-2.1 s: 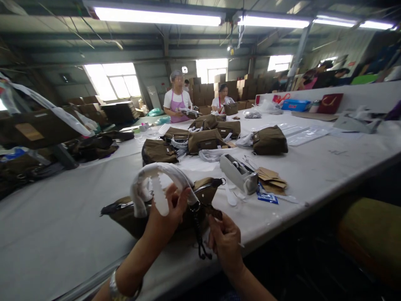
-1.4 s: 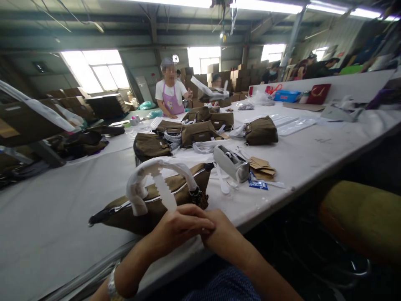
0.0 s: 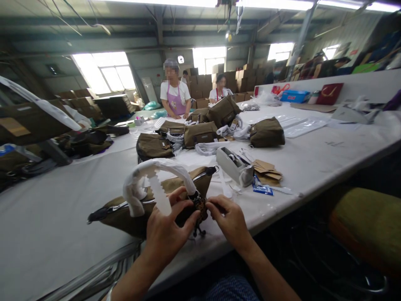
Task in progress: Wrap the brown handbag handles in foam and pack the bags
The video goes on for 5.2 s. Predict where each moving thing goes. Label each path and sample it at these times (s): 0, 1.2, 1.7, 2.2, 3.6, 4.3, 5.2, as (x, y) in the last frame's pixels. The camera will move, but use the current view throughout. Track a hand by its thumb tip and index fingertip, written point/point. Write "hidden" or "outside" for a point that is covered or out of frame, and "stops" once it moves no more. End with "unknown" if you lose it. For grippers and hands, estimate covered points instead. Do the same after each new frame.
left hand: (196, 211)/(192, 204) (185, 206)/(187, 206) (185, 206)/(187, 206) (185, 206)/(187, 204) (186, 205)/(188, 203) (185, 205)/(188, 203) (176, 198)/(178, 195)
right hand: (207, 204)/(205, 206) (217, 198)/(209, 194) (217, 195)/(209, 192) (215, 197)/(206, 195) (214, 198)/(205, 195) (214, 196)/(203, 194) (222, 195)/(218, 192)

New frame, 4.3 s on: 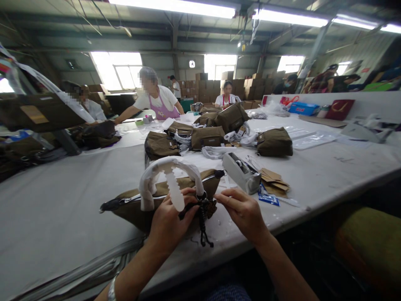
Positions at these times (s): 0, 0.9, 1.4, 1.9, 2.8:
left hand: (195, 206)/(197, 204) (188, 197)/(189, 194) (195, 199)/(196, 198) (203, 205)/(205, 203) (201, 205)/(205, 202)
right hand: (223, 200)/(213, 196) (232, 200)/(228, 195) (224, 203)/(222, 199) (209, 204)/(209, 198) (209, 203)/(207, 196)

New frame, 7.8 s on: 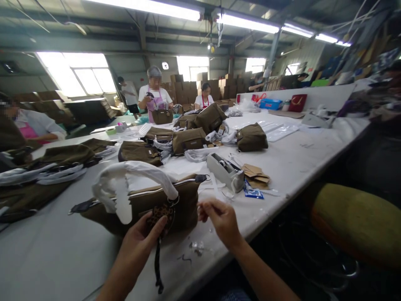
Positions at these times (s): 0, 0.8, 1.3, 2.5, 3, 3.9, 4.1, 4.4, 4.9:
white foam sheet: hidden hidden (240, 216) (191, 270) (177, 253) (180, 245) stops
white foam sheet: hidden hidden (208, 169) (212, 180) stops
left hand: (168, 217)/(166, 212) (168, 217)/(167, 215) (167, 215)/(168, 213) (162, 224)/(168, 222) (177, 227)/(181, 227) (166, 217)/(175, 210) (169, 218)/(175, 214) (175, 217)/(174, 209) (173, 220)/(173, 212)
right hand: (204, 201)/(198, 202) (197, 162)/(197, 162) (236, 184)/(234, 188) (196, 230)/(194, 235) (178, 216)/(176, 215) (178, 213)/(176, 207) (178, 214)/(177, 210) (178, 214)/(177, 211) (187, 224)/(182, 214)

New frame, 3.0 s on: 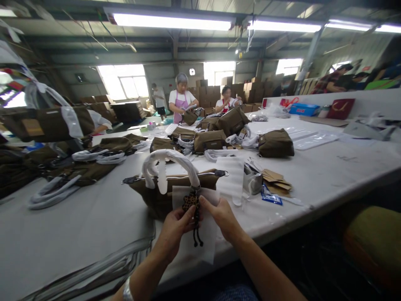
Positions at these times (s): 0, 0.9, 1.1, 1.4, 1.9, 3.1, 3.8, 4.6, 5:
white foam sheet: (195, 226) (198, 221) (198, 221) (199, 219) (197, 220) (193, 197) (185, 228) (182, 225) (183, 225)
left hand: (197, 206)/(199, 210) (190, 196)/(196, 194) (191, 198)/(195, 198) (196, 198)/(195, 194) (195, 200)/(194, 196) (202, 208)/(184, 186) (196, 206)/(192, 201) stops
right hand: (199, 196)/(196, 198) (199, 195)/(196, 192) (199, 196)/(197, 195) (199, 196)/(198, 195) (205, 206)/(201, 199) (191, 203)/(194, 216) (217, 186)/(216, 191) (259, 165)/(258, 166) (260, 180)/(262, 182)

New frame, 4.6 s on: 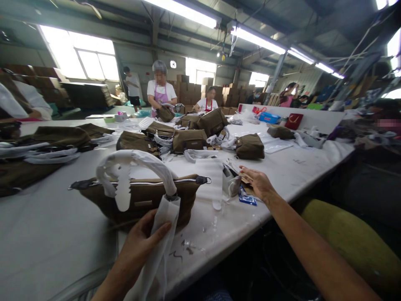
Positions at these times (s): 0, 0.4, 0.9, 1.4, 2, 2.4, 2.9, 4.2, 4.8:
white foam sheet: (157, 247) (157, 247) (161, 244) (159, 248) (156, 248) (161, 256) (169, 242) (159, 240) (159, 239)
left hand: (172, 219)/(169, 212) (173, 221)/(169, 211) (173, 220)/(169, 211) (170, 222)/(169, 211) (168, 224)/(172, 213) (173, 225)/(173, 212) (178, 220)/(172, 215) (158, 248)/(156, 236) (159, 247)/(156, 235)
right hand: (241, 168)/(239, 169) (241, 183)/(241, 185) (238, 202)/(235, 199) (172, 208)/(176, 216) (180, 208)/(187, 224) (184, 213)/(176, 201) (169, 248)/(167, 245) unknown

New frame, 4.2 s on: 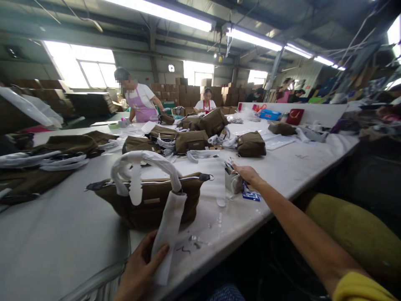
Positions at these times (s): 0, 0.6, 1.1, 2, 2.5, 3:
left hand: (167, 243)/(164, 233) (168, 242)/(164, 233) (169, 244)/(167, 234) (167, 253)/(167, 239) (166, 251)/(165, 238) (168, 252)/(155, 224)

